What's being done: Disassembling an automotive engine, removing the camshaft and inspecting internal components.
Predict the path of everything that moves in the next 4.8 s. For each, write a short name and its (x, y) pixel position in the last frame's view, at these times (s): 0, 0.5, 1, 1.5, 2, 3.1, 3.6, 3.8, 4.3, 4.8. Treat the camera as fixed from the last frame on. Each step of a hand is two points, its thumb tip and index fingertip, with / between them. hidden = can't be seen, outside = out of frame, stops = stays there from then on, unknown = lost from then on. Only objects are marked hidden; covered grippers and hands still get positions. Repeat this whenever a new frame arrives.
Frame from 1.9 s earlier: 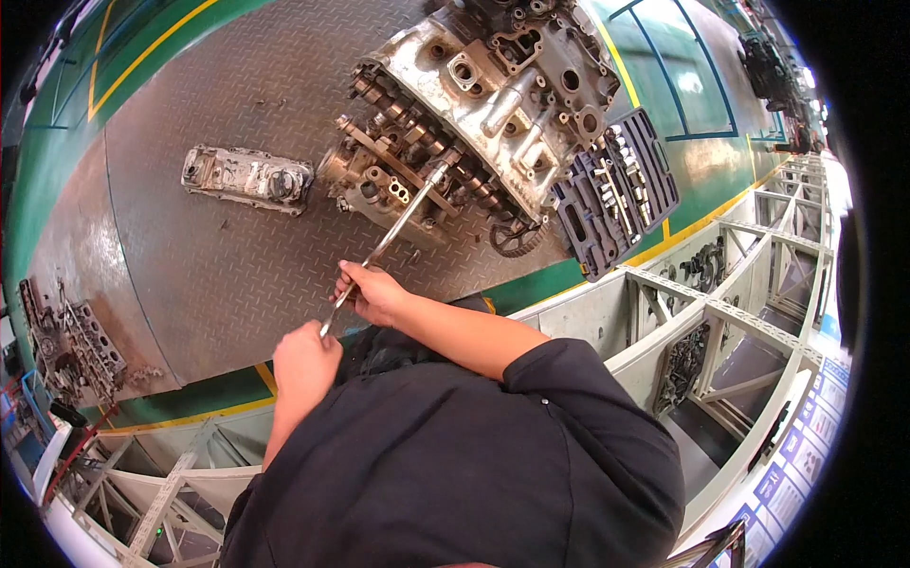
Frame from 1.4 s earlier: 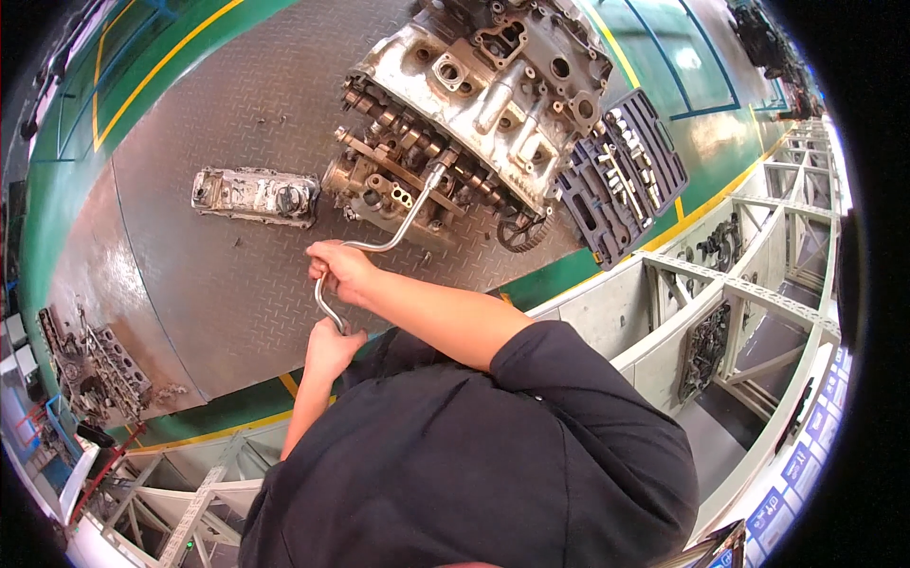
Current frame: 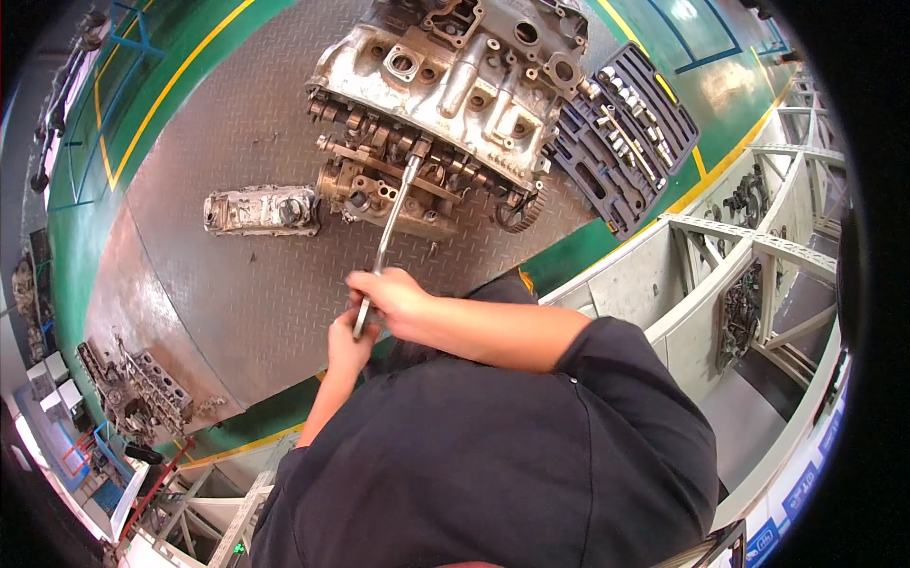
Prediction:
chrome speed handle wrench: (378, 266) (374, 297) (327, 317) (333, 326) (332, 294) (329, 302) stops
camshaft with timing gear: (419, 149) (419, 149) (419, 149) (419, 149) (419, 149) (419, 149) (419, 149) (413, 149) (410, 145) (405, 170)
camshaft bearing cap: (421, 148) (421, 148) (421, 148) (421, 148) (421, 148) (413, 158) (417, 155) (415, 157) (346, 286) (352, 285)
left hand: (373, 326)/(371, 323) (373, 353)/(372, 355) (365, 372)/(369, 372) (366, 368)/(369, 373) (368, 324)/(351, 323) (422, 156)/(408, 157) (420, 150)/(413, 154) (418, 152)/(408, 159) (363, 281)/(340, 281) (366, 282)/(342, 280)
right hand: (352, 281)/(357, 292) (414, 218)/(415, 212) (408, 170)/(402, 180) (430, 262)/(440, 257) (519, 268)/(522, 265) (619, 263)/(615, 266) (516, 209)/(518, 190) (517, 214)/(512, 194) (524, 214)/(519, 206) (527, 219)/(520, 211)

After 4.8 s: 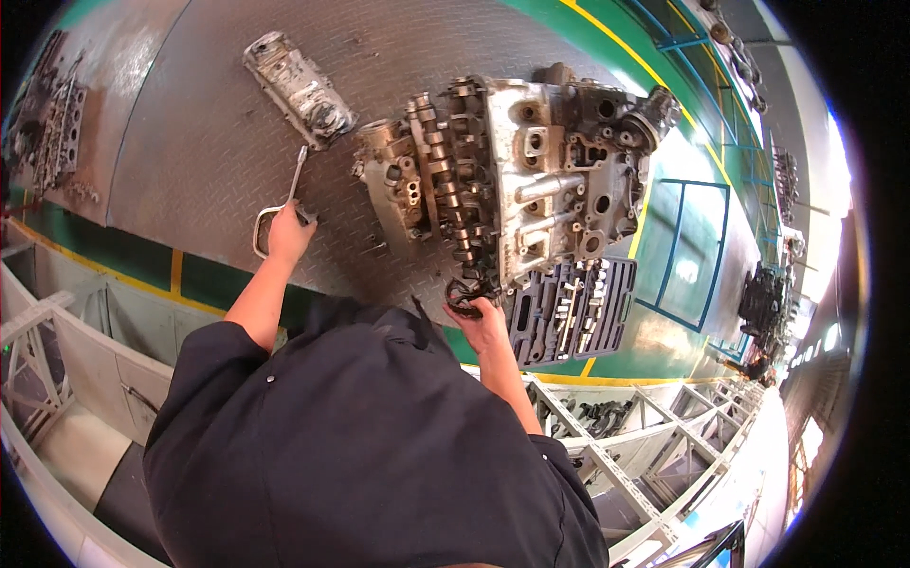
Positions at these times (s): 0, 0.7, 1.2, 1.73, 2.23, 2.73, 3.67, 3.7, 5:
camshaft with timing gear: (446, 192) (437, 197) (441, 201) (438, 203) (439, 202) (435, 206) (422, 203) (426, 205) (391, 201)
camshaft bearing cap: (303, 216) (295, 229) (300, 247) (296, 252) (299, 216) (307, 217) stops
left hand: (313, 224)/(297, 203) (308, 235)/(290, 219) (313, 251)/(293, 237) (311, 256)/(291, 240) (311, 217)/(302, 193) (401, 99)/(372, 109) (393, 95)/(364, 102) (396, 94)/(365, 102) (381, 84)/(345, 94)
right hand: (472, 301)/(471, 291) (468, 300)/(473, 283) (459, 298)/(469, 283) (458, 296)/(476, 278) (457, 299)/(468, 281) (450, 291)/(468, 275) (448, 288)/(455, 275) (448, 288)/(455, 275) (425, 297)/(427, 284)

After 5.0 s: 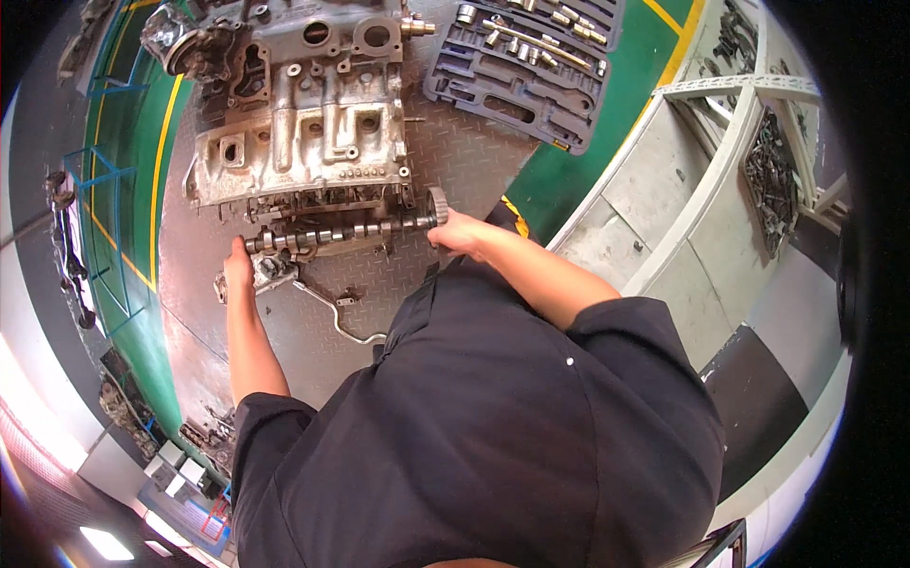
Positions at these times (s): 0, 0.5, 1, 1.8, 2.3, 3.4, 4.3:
camshaft with timing gear: (341, 233) (401, 304) (333, 379) (250, 387) (255, 390) (249, 385) (259, 348)
left hand: (238, 237)/(250, 258) (327, 362)/(345, 371) (288, 442)/(307, 442) (215, 414)/(226, 424) (222, 419)/(222, 427) (229, 409)/(213, 408) (219, 266)/(215, 263)
right hand: (428, 238)/(424, 225) (445, 268)/(440, 252) (354, 336)/(348, 323) (362, 294)/(358, 278) (372, 281)/(370, 273) (382, 277)/(378, 271) (452, 288)/(452, 276)

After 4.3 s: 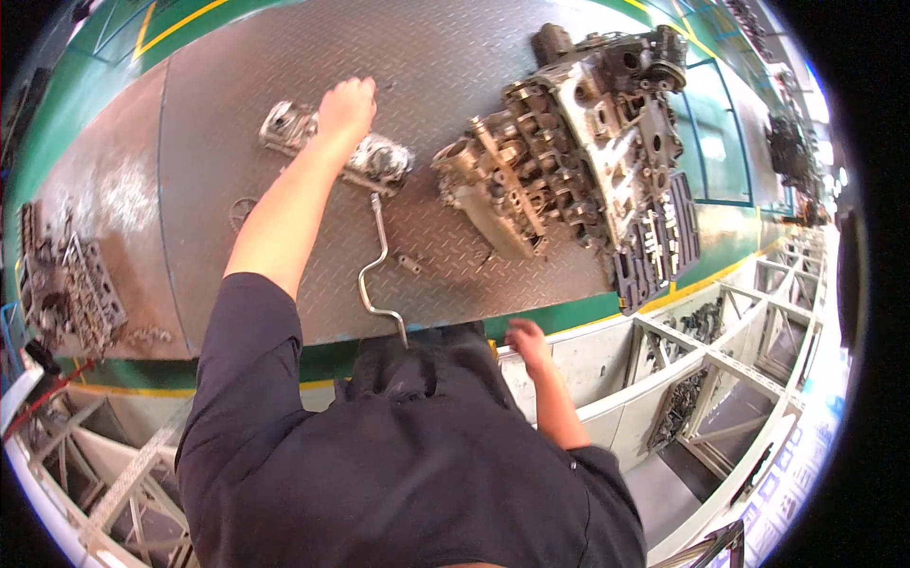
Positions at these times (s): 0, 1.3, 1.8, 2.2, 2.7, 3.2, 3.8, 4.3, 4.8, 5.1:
camshaft with timing gear: (250, 210) (326, 163) stops
left hand: (368, 101)/(366, 94) (378, 382)/(365, 368) (368, 372)/(362, 360) (349, 356)/(342, 343) (354, 329)/(349, 317) (374, 341)/(362, 329) (409, 354)/(399, 341) (407, 369)/(403, 359) (392, 328)/(380, 313) (385, 319)/(383, 305)
right hand: (513, 332)/(511, 323) (589, 234)/(578, 242) (569, 214)/(553, 218) (574, 208)/(562, 213) (566, 255)/(567, 253) (595, 214)/(618, 193) (667, 220)/(674, 210) (620, 213)/(645, 183) (642, 198)/(645, 181) (589, 216)/(582, 208)

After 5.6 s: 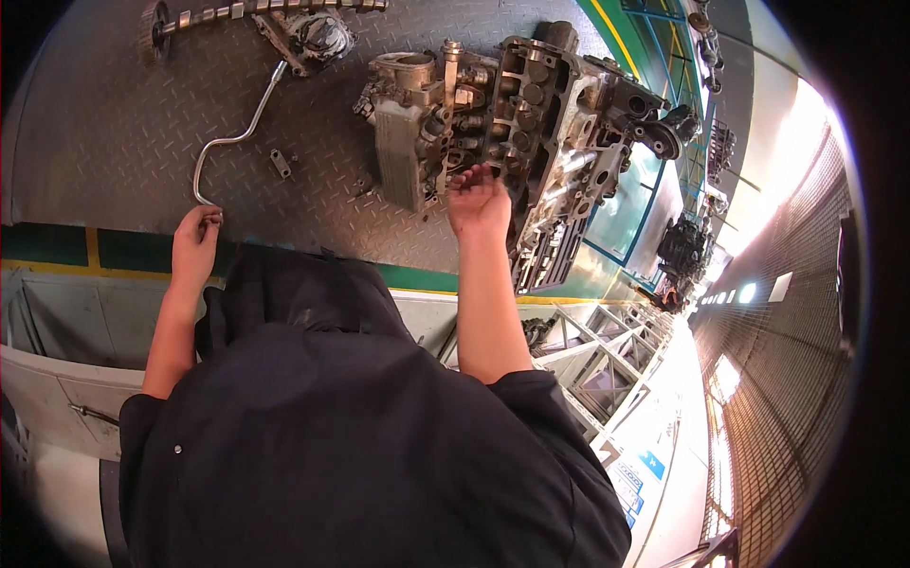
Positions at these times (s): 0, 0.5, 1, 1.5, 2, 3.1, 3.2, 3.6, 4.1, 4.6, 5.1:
round valve tappet: hidden hidden hidden hidden (506, 137) (343, 196) (323, 203) (315, 217) hidden hidden hidden
left hand: (213, 222)/(217, 210) (216, 204)/(223, 192) (202, 202)/(210, 189) (496, 181)/(491, 159) (512, 143)/(492, 124) (339, 207)/(348, 180) (314, 214)/(325, 191) (307, 225)/(318, 202) (514, 128)/(495, 107) (511, 109)/(488, 103) (516, 114)/(493, 109)
right hand: (504, 178)/(484, 166) (534, 166)/(499, 145) (468, 162)/(478, 149) (492, 218)/(509, 201) (435, 307)/(443, 289) (457, 301)/(461, 284) (457, 299)/(461, 282) (446, 309)/(450, 291) (461, 333)/(467, 319) (461, 335)/(466, 321) unknown

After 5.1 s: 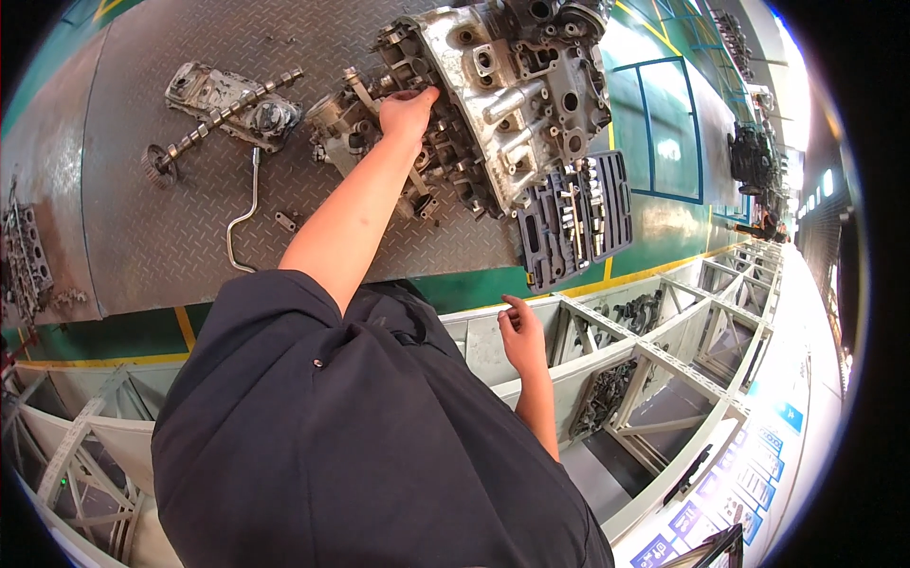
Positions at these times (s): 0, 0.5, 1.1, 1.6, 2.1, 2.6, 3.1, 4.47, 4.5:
round valve tappet: (422, 97) (421, 118) (305, 268) (313, 262) stops
round valve tappet: hidden hidden hidden hidden hidden (464, 189) (464, 190) (306, 261) (307, 261)
left hand: (435, 92)/(417, 100) (412, 116)/(414, 124) (315, 277)/(306, 264) (314, 271)/(313, 245) (464, 214)/(457, 206) (482, 195)/(465, 184) (481, 195)/(461, 191) (310, 261)/(307, 240) (312, 257)/(309, 236)

